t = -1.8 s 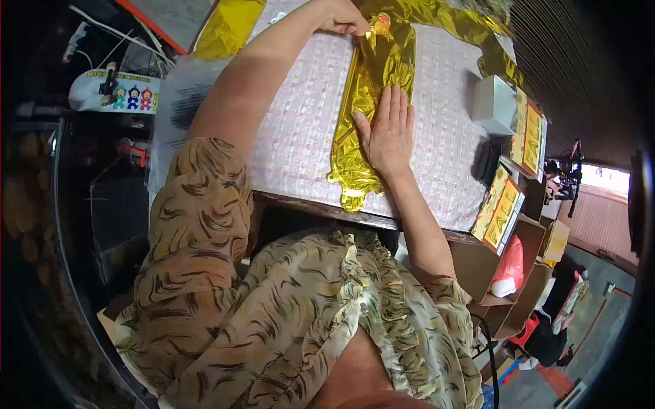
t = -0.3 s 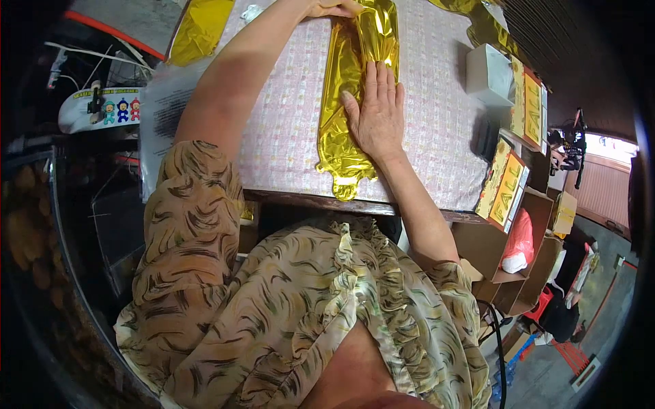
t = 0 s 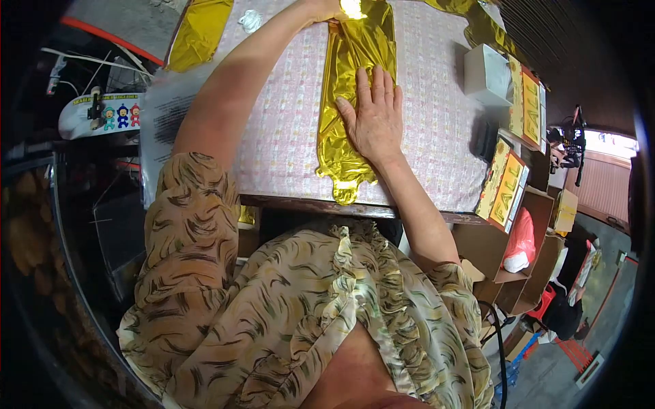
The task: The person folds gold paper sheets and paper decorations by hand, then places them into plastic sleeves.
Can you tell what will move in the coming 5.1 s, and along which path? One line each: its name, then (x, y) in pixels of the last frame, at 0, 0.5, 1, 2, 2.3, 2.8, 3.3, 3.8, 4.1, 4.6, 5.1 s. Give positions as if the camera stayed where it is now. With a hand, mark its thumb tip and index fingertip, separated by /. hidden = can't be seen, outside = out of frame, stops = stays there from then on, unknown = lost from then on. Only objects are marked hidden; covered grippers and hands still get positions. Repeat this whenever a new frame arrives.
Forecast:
gold foil balloon sheet: (356, 77) (355, 79) (356, 89) (357, 90) (360, 88) (360, 95) (369, 48) (364, 48) (358, 49) (355, 46) (354, 40)
left hand: (349, 16)/(349, 9) (397, 46)/(390, 37) (394, 46)/(385, 36) (392, 40)/(388, 31) (328, 71)/(353, 52) (337, 101)/(379, 86) (351, 45)/(348, 52) (347, 21)/(364, 42) (346, 20)/(363, 42) (323, 62)/(312, 60) (325, 69)/(312, 70)

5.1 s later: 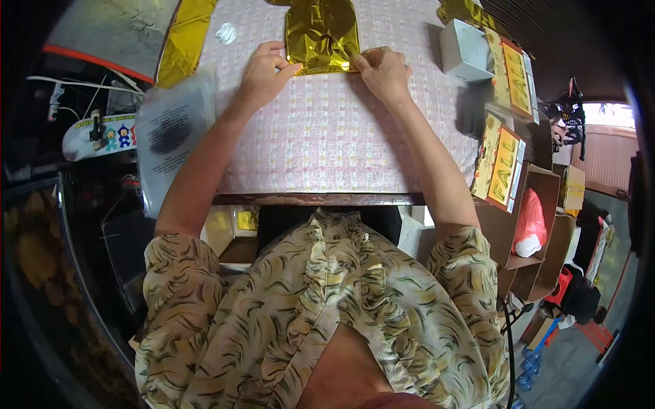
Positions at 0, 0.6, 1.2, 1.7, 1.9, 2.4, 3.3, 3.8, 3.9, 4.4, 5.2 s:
gold foil balloon sheet: (322, 36) (317, 36) (322, 39) (315, 38) (321, 36) (318, 35) (320, 38) (327, 41) (329, 41) (321, 13) (333, 88)
left hand: (298, 67)/(286, 70) (298, 68)/(287, 70) (296, 65)/(286, 71) (295, 71)/(289, 68) (298, 61)/(297, 30) (306, 69)/(296, 38) (310, 54)/(304, 34) (314, 56)/(304, 28) (316, 55)/(305, 27) (303, 33)/outside (310, 51)/(323, 31)
right hand: (353, 61)/(360, 63) (338, 35)/(356, 25) (356, 35)/(366, 39) (309, 43)/(330, 18) (309, 43)/(329, 17) (312, 39)/(328, 17) (305, 35)/(328, 14) (351, 6)/(351, 5) (345, 15)/(354, 20) outside (371, 114)/(359, 103)

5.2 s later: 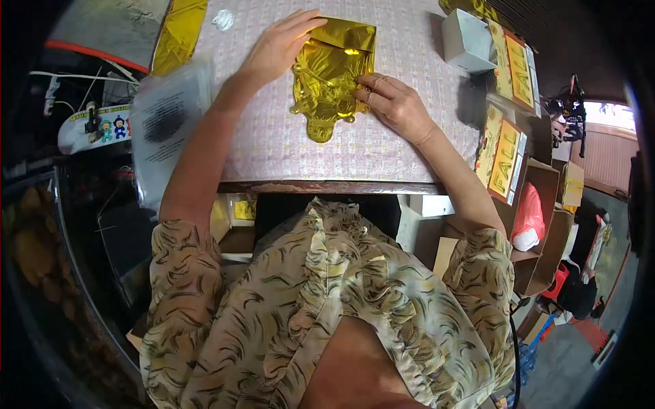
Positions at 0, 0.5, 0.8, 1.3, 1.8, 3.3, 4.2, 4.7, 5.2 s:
gold foil balloon sheet: (333, 74) (337, 71) (336, 68) (337, 74) (339, 72) (339, 78) (338, 74) (340, 61) (340, 56)
left hand: (309, 36)/(323, 17) (334, 31)/(339, 27) (315, 18)/(321, 16) (362, 37)/(377, 25) (364, 50)/(376, 34) (363, 56)/(375, 29) (290, 77)/(310, 64) (305, 84)/(328, 73) (305, 78)/(321, 64)
right hand: (371, 101)/(359, 90) (374, 99)/(372, 86) (371, 100)/(368, 87) (372, 99)/(369, 87) (372, 102)/(371, 87) (391, 78)/(376, 69) (387, 78)/(378, 70) (389, 84)/(378, 72) (384, 79)/(376, 68)

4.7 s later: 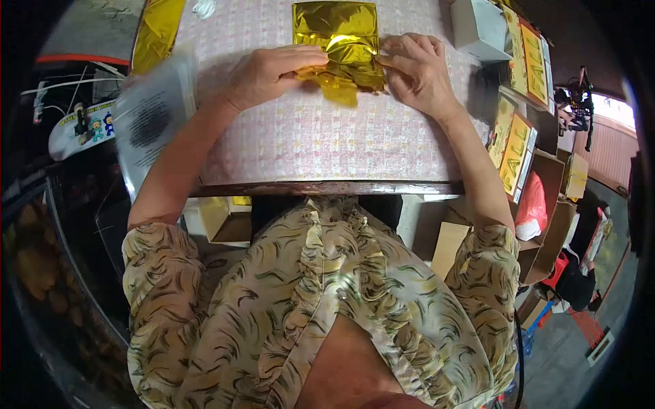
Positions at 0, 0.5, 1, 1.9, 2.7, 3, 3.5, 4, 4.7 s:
gold foil balloon sheet: (337, 47) (336, 41) (336, 42) (336, 33) (338, 35) (338, 35) (330, 32) (327, 34) (336, 35)
left hand: (297, 73)/(324, 61) (298, 67)/(316, 51) (297, 70)/(315, 57) (302, 59)/(295, 54) (304, 56)/(287, 59) (304, 54)/(288, 54) (305, 57)/(288, 59) (296, 57)/(285, 59) (315, 54)/(318, 20)
right hand: (393, 73)/(381, 59) (387, 66)/(379, 55) (382, 69)/(379, 58) (375, 65)/(379, 58) (372, 58)/(381, 64) (372, 57)/(393, 36) (316, 73)/(341, 28) (314, 74)/(340, 28) (317, 73)/(346, 30)

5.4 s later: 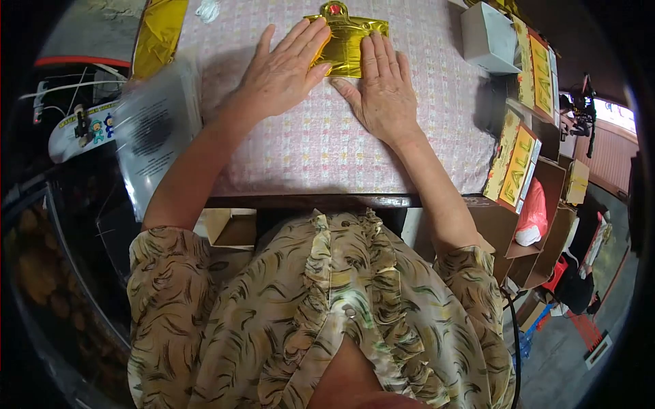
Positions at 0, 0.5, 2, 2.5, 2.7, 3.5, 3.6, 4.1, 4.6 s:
gold foil balloon sheet: (346, 46) (343, 46) (372, 121) (360, 128) (356, 121) (373, 116) (383, 102) (387, 136) (372, 140)
right hand: (335, 81)/(371, 38) (334, 88)/(351, 49) (421, 118)/(408, 112) (415, 120)/(403, 121) (401, 127)/(396, 124) (413, 121)/(405, 120) (410, 119)/(404, 119) (422, 129)/(404, 121) (409, 138)/(395, 130)

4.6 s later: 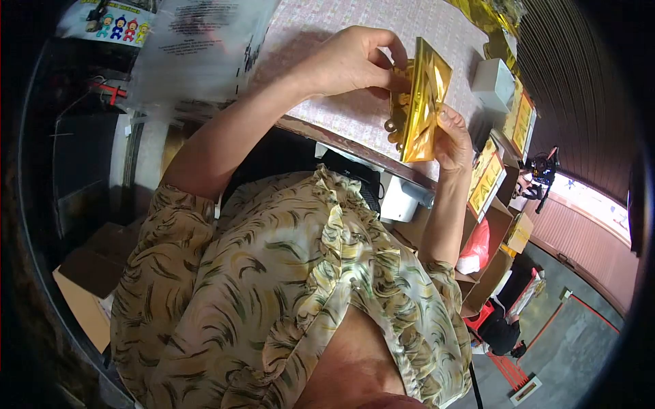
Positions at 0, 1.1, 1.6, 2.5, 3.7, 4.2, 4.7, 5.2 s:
gold foil balloon sheet: (422, 100) (417, 121) (417, 126) (413, 116) (514, 208) (521, 223) (513, 162) (451, 91)
printed FALL card: (521, 122) (521, 122) (521, 122) (521, 122) (529, 131) (533, 142) (510, 124) (440, 77)
left hand: (407, 87)/(406, 75) (410, 102)/(414, 96) (411, 110)/(412, 107) (411, 96)/(406, 93) (514, 145)/(518, 137) (533, 145)/(537, 144) (546, 99)/(549, 97) (443, 64)/(452, 61)
right hand: (440, 114)/(430, 106) (438, 141)/(435, 136) (457, 121)/(450, 120) (441, 125)/(434, 125) (510, 228)/(510, 215) (518, 235)/(520, 222) (520, 190)/(522, 181) (474, 117)/(468, 114)

